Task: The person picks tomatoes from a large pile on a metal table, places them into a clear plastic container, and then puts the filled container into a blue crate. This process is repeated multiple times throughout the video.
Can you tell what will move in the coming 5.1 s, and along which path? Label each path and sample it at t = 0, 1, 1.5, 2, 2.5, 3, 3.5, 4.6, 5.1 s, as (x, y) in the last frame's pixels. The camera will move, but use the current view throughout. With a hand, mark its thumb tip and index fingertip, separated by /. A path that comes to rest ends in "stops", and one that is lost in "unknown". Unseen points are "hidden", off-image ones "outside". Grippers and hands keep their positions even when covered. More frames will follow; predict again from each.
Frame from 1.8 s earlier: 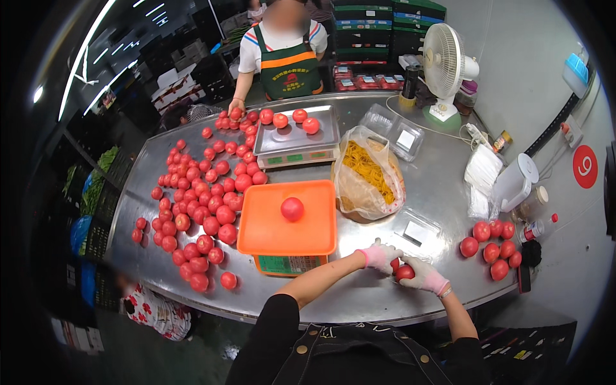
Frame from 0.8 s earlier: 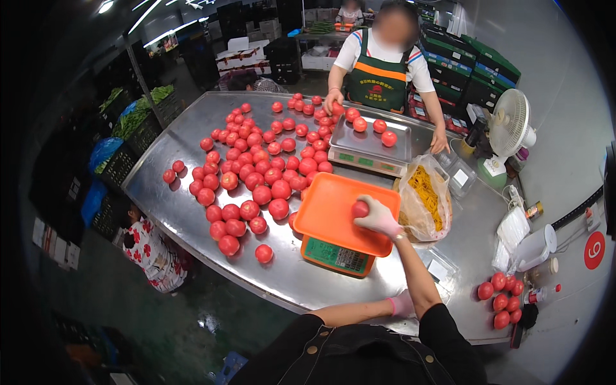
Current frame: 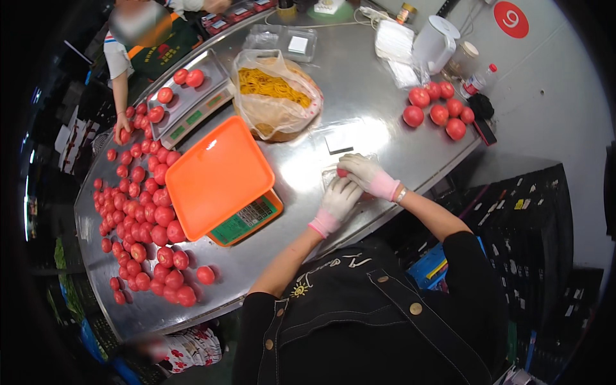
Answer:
clear plastic container with label: (345, 164) (354, 181) (340, 164) (340, 164) (340, 164) (340, 169) (330, 160) (473, 316) hidden
yellow rubber band: hidden hidden hidden hidden (299, 125) (328, 146) hidden hidden hidden
left hand: (357, 205)/(362, 185) (329, 209)/(327, 202) (307, 195)/(296, 181) (305, 186)/(292, 178) (301, 133)/(288, 126) (316, 174)/(298, 163) (298, 154)/(300, 144) (369, 238)/(373, 227) (306, 233)/(308, 229)
right hand: (348, 175)/(341, 166) (387, 186)/(384, 169) (365, 134)/(367, 130) (291, 97)/(294, 98) (302, 123)/(303, 126) (349, 125)/(349, 124) (331, 126)/(339, 115) (484, 322)/(482, 314) (427, 165)/(429, 158)

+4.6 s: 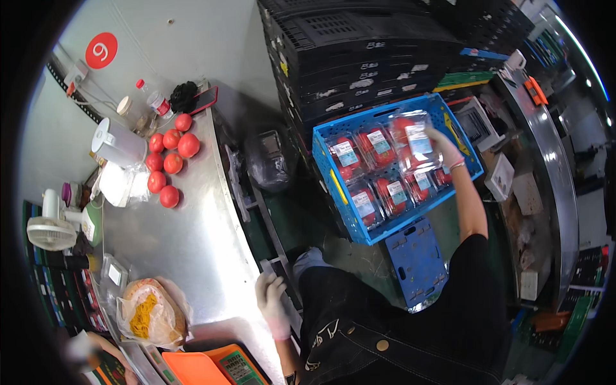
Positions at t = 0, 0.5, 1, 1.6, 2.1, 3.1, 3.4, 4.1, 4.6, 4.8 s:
clear plastic container with label: hidden hidden hidden (114, 274) (139, 258) (170, 264) stops
left hand: (273, 285)/(265, 274) (268, 330)/(266, 325) (293, 349)/(291, 350) (291, 348)/(289, 348) (288, 350)/(287, 352) outside outside outside outside outside
right hand: (425, 129)/(415, 128) (206, 208)/(200, 203) (125, 302)/(126, 299) (119, 291)/(118, 289) (154, 260)/(151, 269) outside outside stops

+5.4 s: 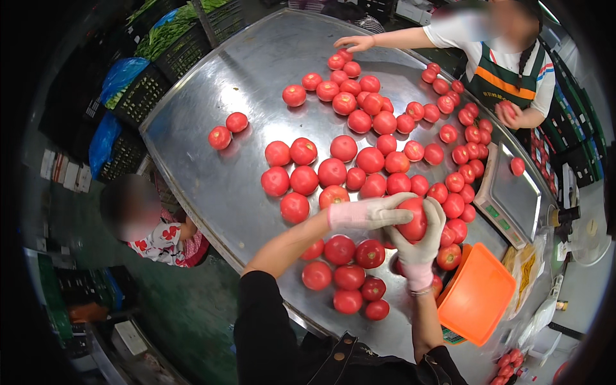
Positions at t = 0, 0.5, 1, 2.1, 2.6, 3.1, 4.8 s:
red tomato: (412, 219) (487, 279) (487, 277) (492, 296) (492, 296) (492, 296) (485, 360)
red tomato: (237, 122) (239, 124) (359, 141) (481, 273) stops
red tomato: hidden hidden hidden (443, 219) (474, 312) (474, 312) (491, 350)
left hand: (401, 202)/(409, 197) (244, 132)/(235, 112) (370, 154)/(359, 122) (426, 216)/(441, 193) (425, 302)/(425, 280) (379, 309)/(362, 288) (483, 361)/(496, 340)
right hand: (392, 230)/(424, 201) (479, 283)/(499, 270) (476, 280)/(498, 269) (479, 341)/(485, 336) (483, 345)/(494, 338) (478, 346)/(490, 342) (476, 359)/(490, 349)

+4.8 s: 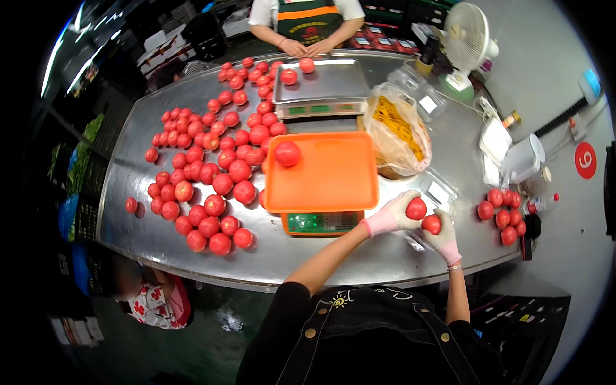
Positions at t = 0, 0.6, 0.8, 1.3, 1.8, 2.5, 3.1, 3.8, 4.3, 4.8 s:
clear plastic container with label: (430, 207) (430, 207) (430, 207) (421, 220) (424, 232) (430, 233) (422, 244) (424, 221) stops
red tomato: (431, 224) (433, 238) (434, 243) (434, 249) (434, 255) (434, 255) (429, 257) (418, 234) stops
red tomato: (287, 154) (287, 154) (287, 154) (289, 150) (432, 209) (420, 233) (418, 234) (433, 217) stops
red tomato: (416, 209) (412, 242) (422, 251) hidden hidden (404, 248) (397, 247) (417, 204) stops
left hand: (418, 225)/(417, 196) (406, 253)/(412, 234) (416, 261)/(426, 237) (427, 256)/(432, 239) (425, 264)/(435, 249) (388, 216)/(384, 211) (382, 251)/(384, 242) (396, 225)/(384, 211) (394, 213)/(386, 201) (409, 176)/(410, 178)
right hand: (427, 230)/(436, 210) (429, 243)/(427, 216) (428, 250)/(427, 216) (291, 166)/(286, 138) (430, 210)/(435, 194) (473, 220)/(451, 217) (427, 274)/(425, 269) (400, 129)/(403, 131) (405, 116)/(405, 115) (424, 179)/(423, 184)

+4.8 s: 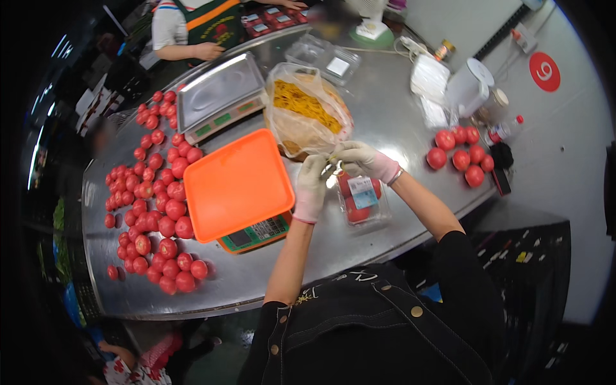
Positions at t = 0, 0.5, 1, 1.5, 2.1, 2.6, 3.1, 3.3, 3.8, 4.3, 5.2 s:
clear plastic container with label: (361, 196) (361, 196) (346, 199) (391, 234) (461, 368) (457, 346) hidden hidden hidden hidden hidden
clear plastic container with label: hidden hidden hidden hidden hidden hidden hidden hidden (329, 61) (317, 43) (324, 54)
red tomato: (358, 212) (358, 212) (358, 212) (374, 249) hidden hidden hidden hidden hidden hidden hidden
red tomato: (347, 184) (347, 184) (347, 184) (395, 213) hidden hidden hidden hidden hidden hidden hidden
yellow rubber band: (330, 159) (370, 183) (348, 173) hidden hidden hidden hidden hidden hidden hidden hidden
left hand: (321, 158)/(325, 159) (358, 183)/(353, 186) (326, 187)/(317, 176) (374, 215)/(382, 203) (348, 246)/(351, 235) (339, 266)/(340, 262) (307, 258)/(306, 260) (297, 274)/(296, 279) (301, 277)/(301, 279) (301, 277)/(301, 279) (295, 279)/(295, 283)
right hand: (338, 155)/(340, 161) (373, 180)/(375, 187) (376, 172)/(366, 165) (408, 242)/(412, 221) (465, 380)/outside (463, 339)/(462, 336) (329, 75)/(327, 71) (305, 67)/(307, 65) (310, 64)/(313, 64) (329, 49)/(326, 43) (316, 60)/(316, 62)

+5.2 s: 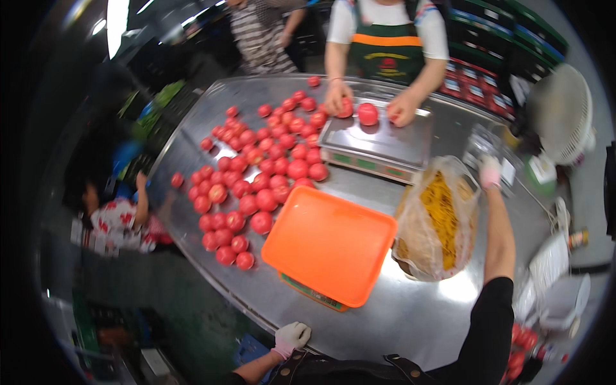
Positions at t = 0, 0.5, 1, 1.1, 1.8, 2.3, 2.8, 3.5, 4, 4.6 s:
clear plastic container with label: (491, 159) (496, 173) (502, 168) (519, 177) (443, 311) (435, 306) stops
red tomato: hidden hidden hidden hidden hidden (282, 187) (282, 169) (312, 238) stops
red tomato: hidden hidden hidden hidden hidden (297, 166) (291, 156) (313, 217) (314, 252) (314, 252)
red tomato: hidden hidden hidden hidden hidden hidden (281, 139) (307, 194) (325, 229) (325, 229)
left hand: (309, 330)/(305, 332) (313, 331)/(310, 332) (314, 329)/(310, 329) (314, 323)/(311, 323) (258, 196)/(255, 186) (288, 173)/(280, 148) (282, 165)/(278, 147) (315, 234)/(331, 204) (295, 246)/(293, 209) (237, 228)/(232, 210)
right hand: (481, 161)/(480, 162) (481, 160)/(480, 159) (500, 185)/(502, 181) (510, 192)/(512, 189) (443, 343)/(446, 332) (302, 184)/(306, 168) (280, 145)/(296, 135) (341, 198)/(353, 191) (382, 234)/(390, 220) (409, 289)/(418, 274)

